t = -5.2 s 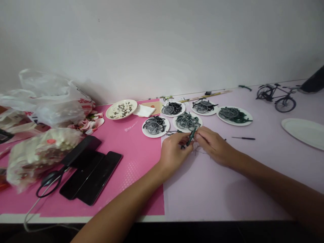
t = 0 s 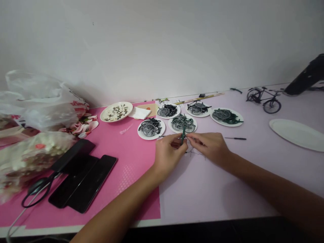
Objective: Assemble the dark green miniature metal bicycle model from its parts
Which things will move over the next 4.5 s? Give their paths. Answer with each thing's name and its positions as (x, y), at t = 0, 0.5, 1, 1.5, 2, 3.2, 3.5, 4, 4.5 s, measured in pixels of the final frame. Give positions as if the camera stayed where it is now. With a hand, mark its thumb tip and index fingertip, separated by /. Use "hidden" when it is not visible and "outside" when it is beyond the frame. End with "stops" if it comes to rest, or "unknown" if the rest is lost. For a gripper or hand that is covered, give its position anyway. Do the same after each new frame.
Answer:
left hand: (185, 142)/(189, 140) (186, 141)/(189, 141) (184, 144)/(187, 141) (186, 142)/(189, 140) (186, 142)/(188, 139) (185, 140)/(184, 130) (187, 140)/(188, 133) (187, 141)/(184, 131) (186, 141)/(183, 138)

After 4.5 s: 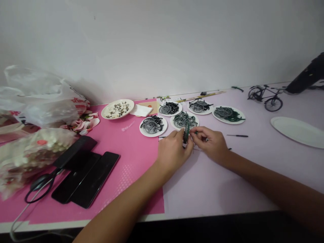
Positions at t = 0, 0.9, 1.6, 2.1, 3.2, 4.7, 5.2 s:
left hand: (189, 138)/(186, 135) (189, 138)/(188, 141) (189, 138)/(189, 140) (190, 138)/(189, 144) (193, 139)/(194, 145) (190, 141)/(190, 132) (192, 139)/(192, 147)

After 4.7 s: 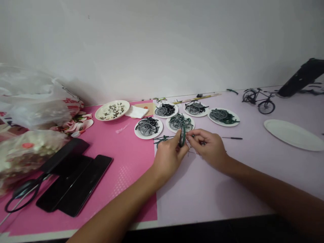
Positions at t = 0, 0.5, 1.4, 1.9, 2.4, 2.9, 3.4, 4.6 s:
dark green miniature bicycle frame with wheel: (182, 138) (182, 138) (188, 133) (184, 133) (172, 143) (169, 143) (162, 134) (161, 154)
left hand: (185, 144)/(185, 134) (187, 142)/(187, 150) (186, 139)/(186, 127) (178, 134)/(178, 129) (170, 128)/(167, 131) (175, 127)/(171, 131) (164, 123)/(161, 123) (166, 141)/(172, 136)
right hand: (188, 138)/(186, 138) (188, 139)/(186, 139) (200, 128)/(198, 120) (188, 135)/(187, 128) (186, 137)/(186, 138) (190, 138)/(187, 136) (202, 124)/(199, 125) (195, 128)/(194, 130)

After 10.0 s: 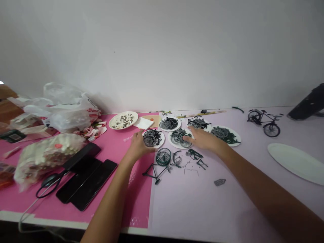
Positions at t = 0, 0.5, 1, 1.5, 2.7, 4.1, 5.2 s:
thin U-shaped metal wire part: (191, 170) (191, 170) (191, 170) (191, 170) (191, 170) (186, 149) (186, 149)
left hand: (157, 150)/(143, 131) (156, 145)/(146, 131) (156, 144)/(147, 130) (156, 144)/(147, 131) (167, 150)/(161, 147) (176, 160)/(179, 162) (176, 160)/(179, 161)
right hand: (182, 136)/(188, 127) (186, 132)/(190, 125) (184, 127)/(183, 126) (178, 121)/(180, 120) (191, 165)/(194, 165) (189, 154)/(191, 157) (189, 147)/(191, 146)

